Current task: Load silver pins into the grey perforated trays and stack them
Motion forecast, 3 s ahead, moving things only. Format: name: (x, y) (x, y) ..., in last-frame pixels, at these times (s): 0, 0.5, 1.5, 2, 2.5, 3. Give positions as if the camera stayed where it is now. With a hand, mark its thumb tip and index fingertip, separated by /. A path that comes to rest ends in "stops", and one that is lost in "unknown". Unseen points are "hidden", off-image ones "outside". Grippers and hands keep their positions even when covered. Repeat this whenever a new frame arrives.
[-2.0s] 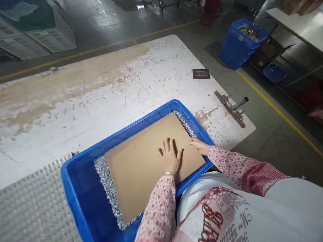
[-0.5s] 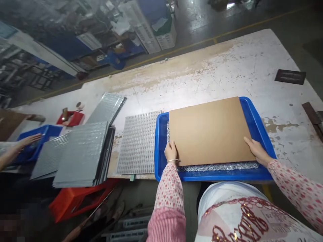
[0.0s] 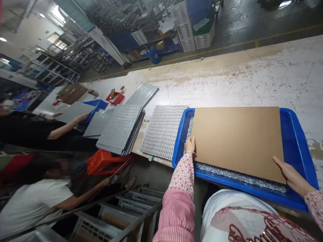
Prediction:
grey perforated tray with brown backing: (237, 140) (245, 134) (212, 147) (173, 134) (155, 128) (154, 131)
left hand: (194, 137)/(194, 138) (196, 146)/(196, 145) (146, 150)/(162, 137) (153, 151)/(156, 145) (137, 138)/(136, 135) (167, 142)/(163, 135)
right hand: (274, 158)/(270, 154) (281, 156)/(276, 154) (271, 135)/(259, 132) (192, 149)/(187, 146) (151, 154)/(153, 152) (159, 160)/(161, 159)

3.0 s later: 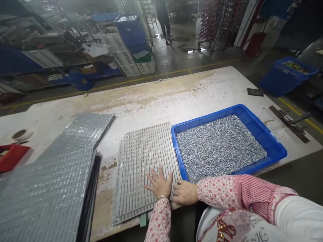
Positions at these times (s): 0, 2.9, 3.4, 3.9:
right hand: (175, 201)/(176, 198) outside outside outside

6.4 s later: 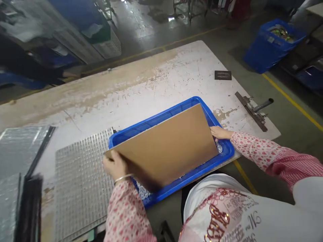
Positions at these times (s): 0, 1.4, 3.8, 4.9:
grey perforated tray with brown backing: (164, 148) (170, 140) hidden (160, 141)
left hand: (115, 151)/(116, 154) (163, 132)/(156, 126) unknown

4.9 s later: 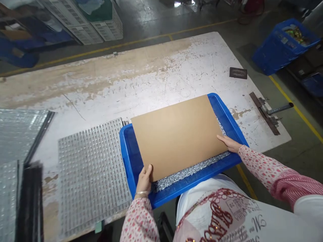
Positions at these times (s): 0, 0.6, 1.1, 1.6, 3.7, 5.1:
grey perforated tray with brown backing: (178, 136) (182, 134) (183, 136) (182, 126) (121, 143) (182, 153)
left hand: (151, 165)/(151, 163) (149, 165)/(151, 162) (152, 168)/(153, 164) (151, 161)/(150, 156) (126, 170)/(128, 165) (151, 162)/(141, 157)
right hand: (217, 137)/(213, 137) (218, 138)/(214, 138) (218, 140)/(215, 140) (220, 132)/(216, 130) (219, 95)/(215, 97) (216, 124)/(215, 120)

